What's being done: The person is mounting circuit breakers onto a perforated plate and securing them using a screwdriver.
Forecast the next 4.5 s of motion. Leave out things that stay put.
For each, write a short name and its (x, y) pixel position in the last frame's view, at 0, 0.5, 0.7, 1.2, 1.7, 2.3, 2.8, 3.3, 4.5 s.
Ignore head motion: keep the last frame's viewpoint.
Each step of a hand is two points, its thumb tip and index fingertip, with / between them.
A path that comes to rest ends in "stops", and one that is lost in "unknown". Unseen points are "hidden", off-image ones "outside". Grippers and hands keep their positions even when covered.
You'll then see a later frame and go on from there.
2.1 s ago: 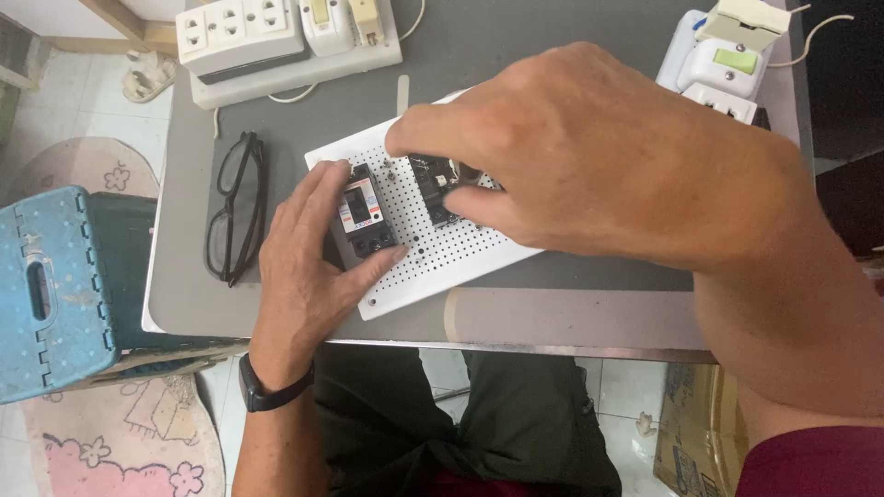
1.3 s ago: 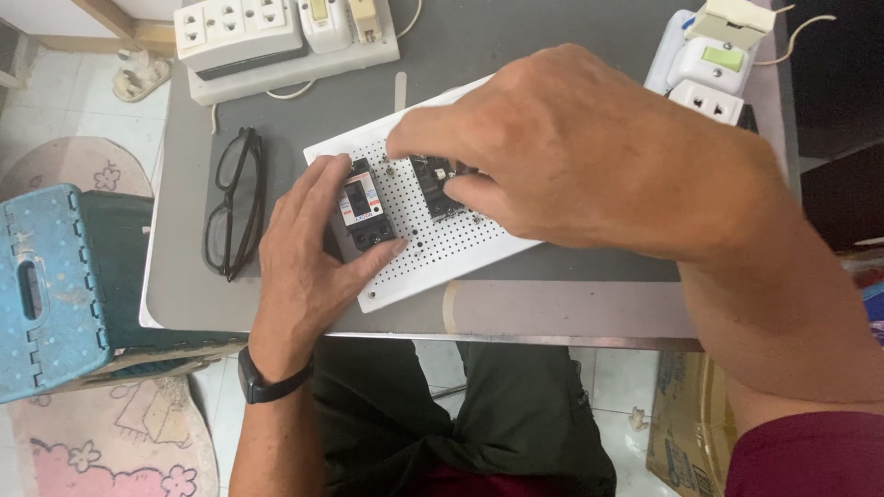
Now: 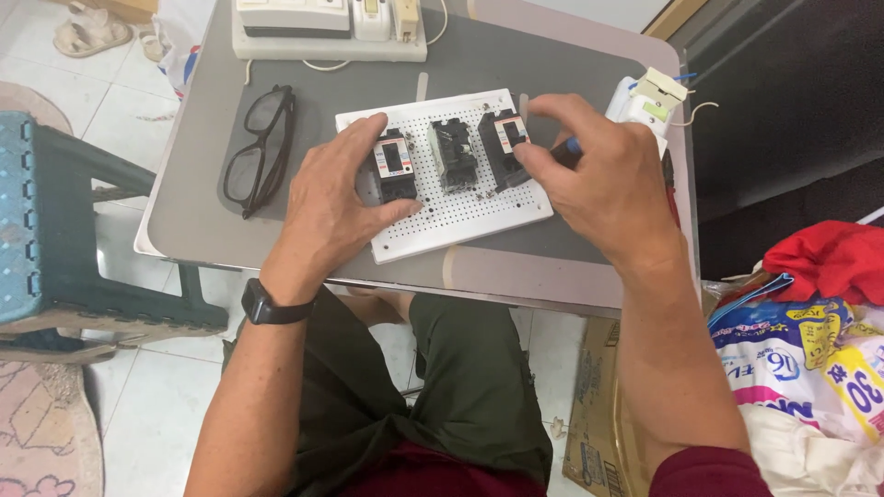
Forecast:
white perforated plate with circuit breakers: (445, 177) (442, 177) (441, 178) (441, 177) (442, 182) (447, 195) stops
black screwdriver with blue cap: (536, 166) (514, 157) (516, 160) (524, 161) (531, 160) (526, 191) (520, 197) (515, 208) (524, 203)
right hand: (525, 147)/(530, 112) (510, 153)/(484, 118) (515, 137)/(496, 122) (535, 155)/(507, 106) (514, 144)/(517, 138) (492, 194)/(491, 151) (517, 174)/(506, 154) (514, 211)/(472, 166) (510, 191)/(508, 169)

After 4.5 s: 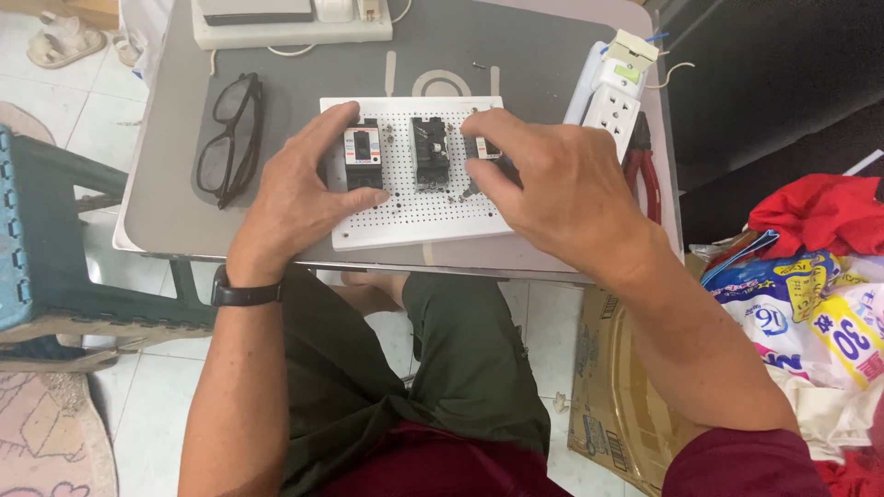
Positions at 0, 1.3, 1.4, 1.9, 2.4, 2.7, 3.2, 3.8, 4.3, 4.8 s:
black screwdriver with blue cap: (495, 170) (529, 154) (559, 146) (585, 155) (593, 163) (588, 164) (582, 185) (582, 185) (560, 142) (545, 112)
right hand: (480, 159)/(475, 137) (538, 133)/(538, 91) (580, 123)/(582, 83) (605, 137)/(611, 106) (614, 142)/(623, 115) (604, 143)/(615, 118) (589, 187)/(607, 133) (577, 179)/(593, 140) (556, 141)/(528, 76) (550, 109)/(528, 120)

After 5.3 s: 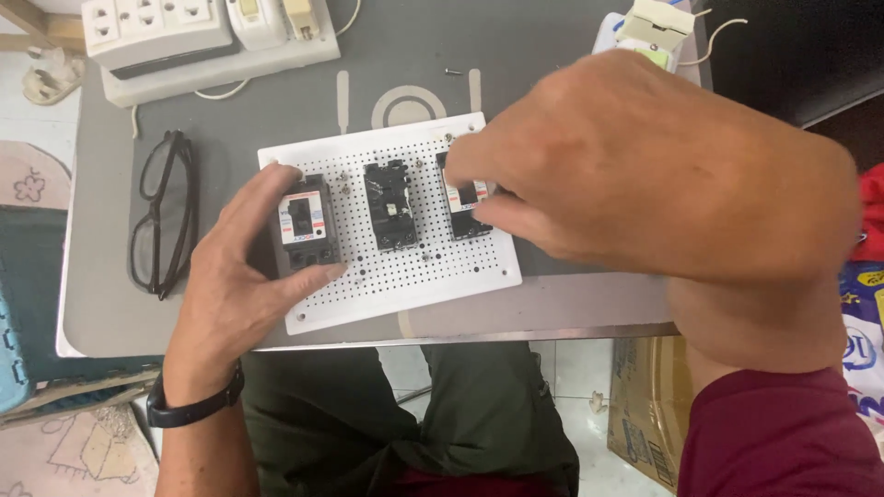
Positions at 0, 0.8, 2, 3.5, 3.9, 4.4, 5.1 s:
right hand: (487, 205)/(527, 191) (513, 172)/(504, 220) (446, 190)/(533, 201) (496, 189)/(456, 222) (510, 185)/(448, 230) (545, 188)/(502, 240) (469, 207)/(456, 189)

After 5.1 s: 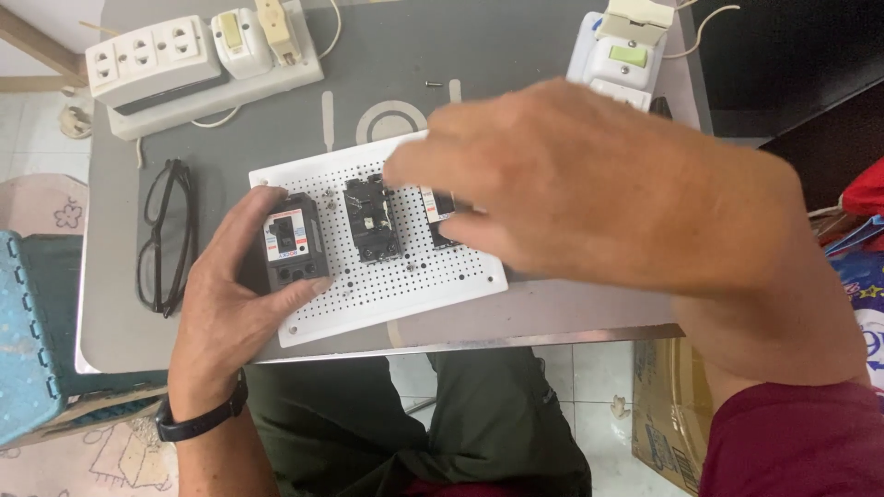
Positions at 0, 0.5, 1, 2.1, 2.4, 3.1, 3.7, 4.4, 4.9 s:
black screwdriver with blue cap: hidden hidden (484, 207) (482, 200) (474, 211) hidden hidden (464, 207) (469, 205)
right hand: (454, 213)/(440, 196) (454, 198)/(466, 204) (459, 240)/(451, 204) (430, 190)/(458, 184) (479, 208)/(417, 163) (424, 197)/(457, 203) (463, 208)/(420, 197) (440, 203)/(412, 182) (425, 194)/(428, 182)

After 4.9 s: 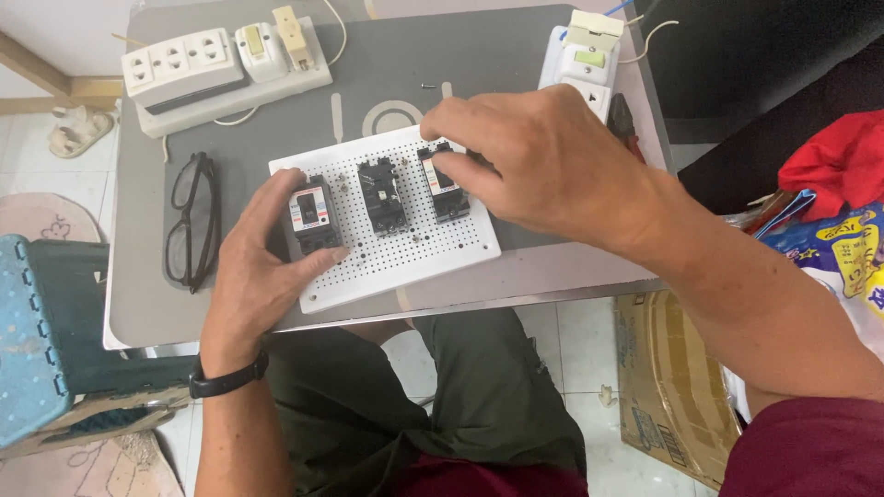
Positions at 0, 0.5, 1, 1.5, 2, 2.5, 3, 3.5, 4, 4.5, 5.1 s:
black screwdriver with blue cap: (475, 159) (471, 169) (467, 179) (471, 172) (475, 165) (480, 160) (485, 155) (490, 150) (482, 160) stops
left hand: (342, 254)/(298, 173) (343, 254)/(297, 172) (342, 253)/(296, 172) (343, 255)/(298, 172) (342, 253)/(299, 174) (342, 254)/(299, 174) (343, 253)/(298, 174) (359, 397)/(397, 353) (297, 277)/(305, 245) (349, 250)/(285, 173) (349, 252)/(291, 178)
right hand: (439, 152)/(442, 139) (478, 182)/(415, 181) (441, 182)/(404, 137) (468, 169)/(421, 147) (437, 172)/(436, 134) (477, 150)/(428, 131) (467, 152)/(428, 127) (458, 145)/(450, 117) (448, 177)/(436, 126) (453, 144)/(418, 120) (486, 159)/(426, 115)

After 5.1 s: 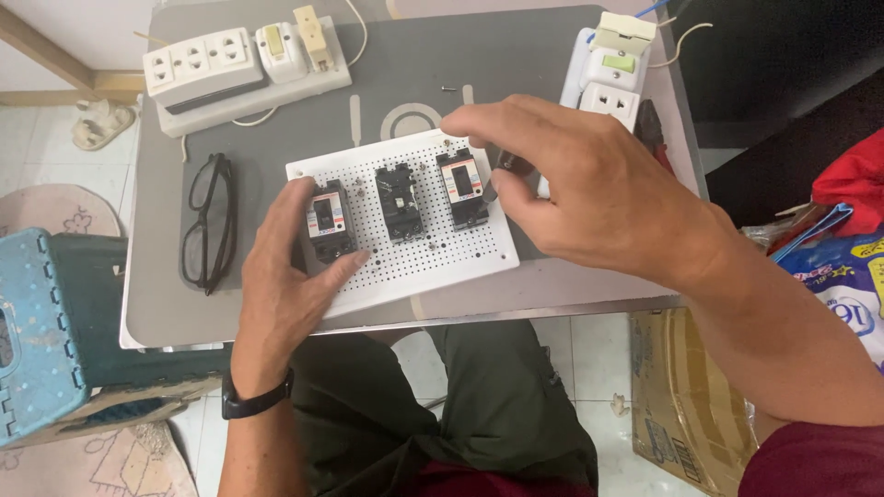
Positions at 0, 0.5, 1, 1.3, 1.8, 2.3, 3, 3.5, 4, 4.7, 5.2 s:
black screwdriver with blue cap: (504, 171) (506, 171) (518, 173) (510, 206) (520, 177) (513, 206) (516, 167) (504, 177) (497, 181) (498, 190) (499, 196)
right hand: (511, 170)/(450, 124) (523, 156)/(467, 117) (490, 166)/(475, 131) (471, 211)/(434, 179) (490, 173)/(478, 129) (496, 196)/(453, 174) (476, 165)/(492, 138) (464, 168)/(482, 147) (481, 167)/(474, 149) (472, 160)/(480, 157) (483, 181)/(454, 151)

